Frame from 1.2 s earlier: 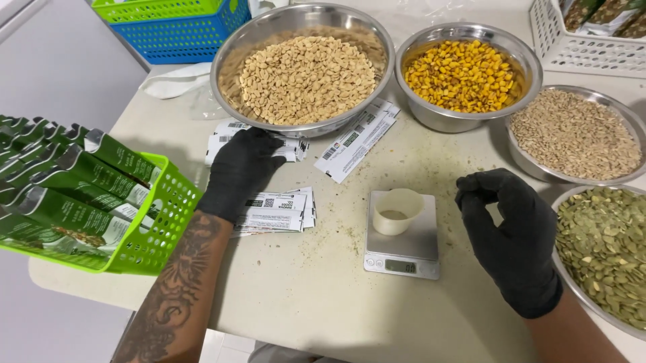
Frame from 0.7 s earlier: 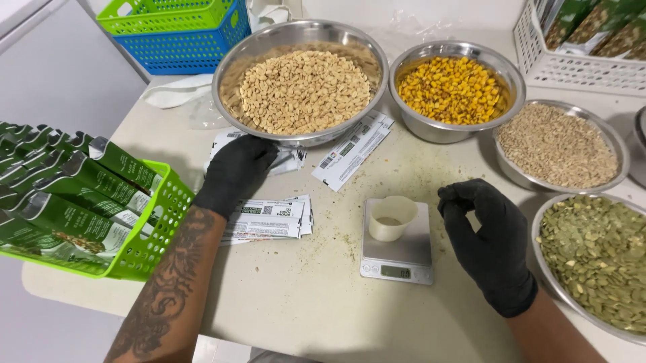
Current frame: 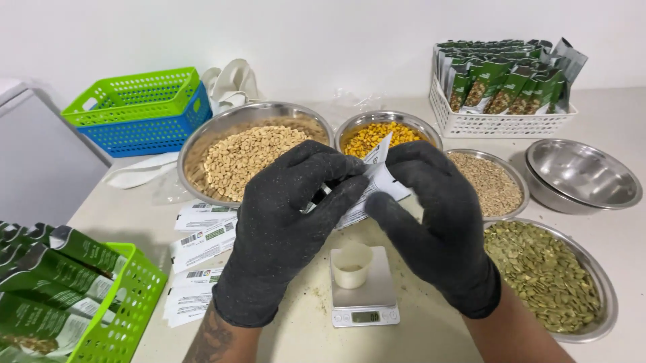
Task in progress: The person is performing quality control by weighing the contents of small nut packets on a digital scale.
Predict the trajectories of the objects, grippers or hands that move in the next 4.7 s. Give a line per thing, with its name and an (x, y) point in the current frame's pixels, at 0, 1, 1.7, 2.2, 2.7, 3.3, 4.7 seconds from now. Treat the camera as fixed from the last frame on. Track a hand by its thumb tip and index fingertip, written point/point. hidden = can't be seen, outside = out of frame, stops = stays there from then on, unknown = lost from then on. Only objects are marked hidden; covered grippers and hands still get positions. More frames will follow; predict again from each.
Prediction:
green and white nut packet: (365, 189) (356, 240) (348, 208) (355, 217) (351, 232) (338, 248) (321, 198)
left hand: (360, 177)/(360, 173) (369, 225)/(345, 225) (359, 207)/(345, 194) (355, 219)/(370, 191) (347, 205)/(343, 209) (346, 185)/(345, 189) (316, 167)/(319, 171)
right hand: (376, 195)/(386, 190) (371, 207)/(370, 205) (358, 194)/(362, 192) (372, 199)/(371, 201) (379, 199)/(384, 203) (384, 189)/(385, 197) (365, 233)/(361, 235)

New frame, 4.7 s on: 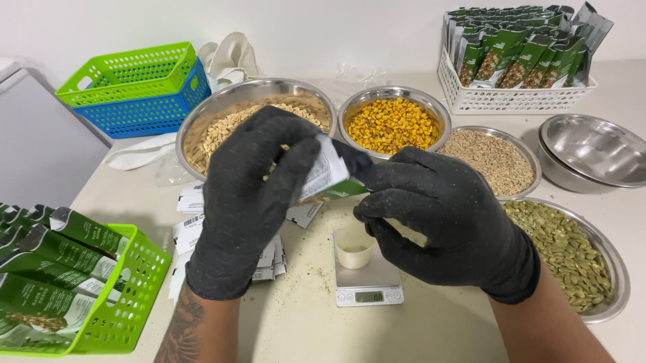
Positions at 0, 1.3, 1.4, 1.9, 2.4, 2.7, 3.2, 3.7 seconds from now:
green and white nut packet: (321, 176) (201, 264) stops
green and white nut packet: (192, 231) (192, 231) (253, 200) (356, 152) (364, 142) (354, 195) (369, 205) (357, 160)
left hand: (315, 144)/(319, 147) (251, 208)/(246, 204) (247, 205)/(246, 207) (338, 157)/(344, 148) (366, 154)/(360, 143) (363, 172)/(350, 175) (369, 185)/(346, 194) (339, 153)/(342, 143)
right hand: (368, 213)/(364, 216) (397, 227)/(394, 225) (394, 229)/(393, 227) (356, 169)/(359, 157) (377, 159)/(378, 122) (364, 174)/(365, 143) (379, 179)/(377, 175) (381, 162)/(387, 131)

